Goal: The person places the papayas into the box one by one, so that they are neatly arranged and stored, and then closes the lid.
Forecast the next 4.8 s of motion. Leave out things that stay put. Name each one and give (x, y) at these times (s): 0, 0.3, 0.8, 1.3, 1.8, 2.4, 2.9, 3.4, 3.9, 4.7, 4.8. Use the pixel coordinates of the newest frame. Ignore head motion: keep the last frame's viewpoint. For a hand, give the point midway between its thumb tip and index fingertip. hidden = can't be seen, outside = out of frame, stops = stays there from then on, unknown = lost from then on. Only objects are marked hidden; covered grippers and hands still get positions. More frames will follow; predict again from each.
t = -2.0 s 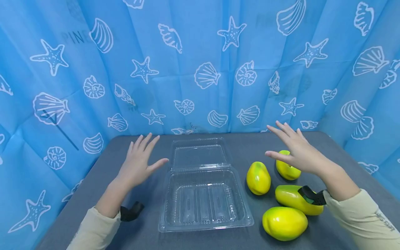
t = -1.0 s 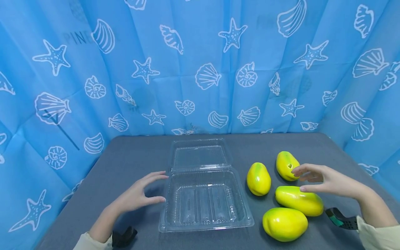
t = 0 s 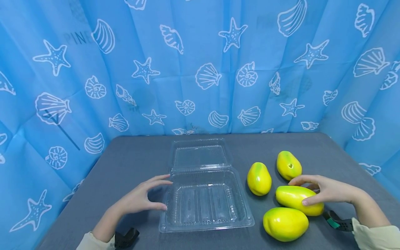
yellow-green papaya: (300, 200) (300, 200) (301, 198) (302, 194) (299, 189) (285, 181) (267, 174) (253, 169) (239, 167) (219, 169) (216, 170)
right hand: (301, 191) (301, 192) (302, 190) (303, 186) (301, 182) (287, 176) (268, 171) (255, 169) (241, 165) (221, 170) (219, 170)

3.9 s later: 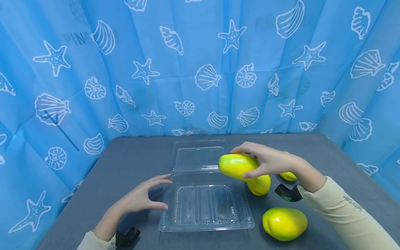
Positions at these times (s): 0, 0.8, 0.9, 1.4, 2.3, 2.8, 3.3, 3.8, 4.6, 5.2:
yellow-green papaya: (239, 167) (219, 169) (216, 169) (205, 174) (192, 180) (190, 183) stops
right hand: (241, 165) (221, 170) (219, 170) (208, 174) (195, 179) (192, 181) (190, 183) (190, 182) (218, 165) (253, 162)

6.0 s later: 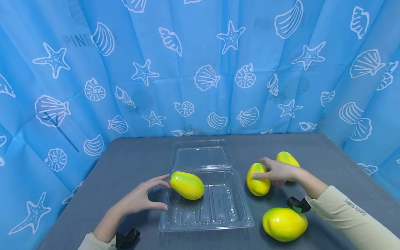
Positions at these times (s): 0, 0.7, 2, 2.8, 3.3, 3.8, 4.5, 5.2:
yellow-green papaya: (258, 179) (258, 176) (256, 168) (248, 167) (240, 170) (232, 174) (223, 180) (214, 186)
right hand: (261, 169) (260, 168) (259, 161) (252, 161) (244, 164) (235, 168) (226, 174) (217, 181)

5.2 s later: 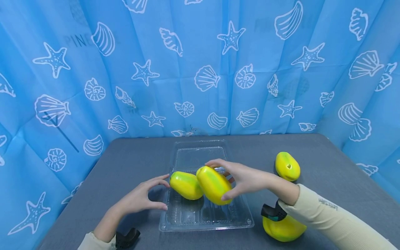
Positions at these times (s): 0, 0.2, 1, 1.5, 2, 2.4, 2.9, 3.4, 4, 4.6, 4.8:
yellow-green papaya: (214, 185) (212, 188) (202, 195) (195, 201) (189, 207) (186, 209) stops
right hand: (217, 181) (214, 184) (204, 192) (198, 199) (192, 205) (187, 208) (187, 208) (194, 201) (218, 187) (254, 183) (265, 184)

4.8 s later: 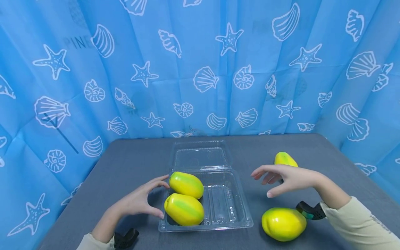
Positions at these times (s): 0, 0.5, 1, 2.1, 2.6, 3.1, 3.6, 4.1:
yellow-green papaya: (284, 224) (284, 224) (284, 224) (277, 212) (273, 199) (270, 191) (267, 184) (264, 177)
right hand: (263, 184) (283, 198) (286, 207) (282, 201) (280, 190) (277, 180) (274, 173) (271, 167)

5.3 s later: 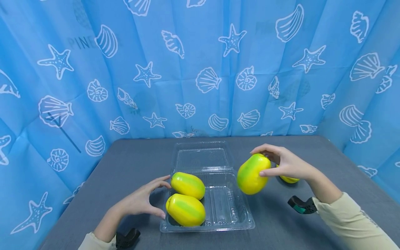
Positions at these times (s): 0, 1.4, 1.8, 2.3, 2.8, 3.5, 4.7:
yellow-green papaya: (254, 174) (240, 178) (234, 180) (230, 182) (225, 185) (223, 187) (222, 187)
right hand: (260, 163) (240, 168) (233, 172) (225, 175) (219, 181) (216, 186) (211, 185)

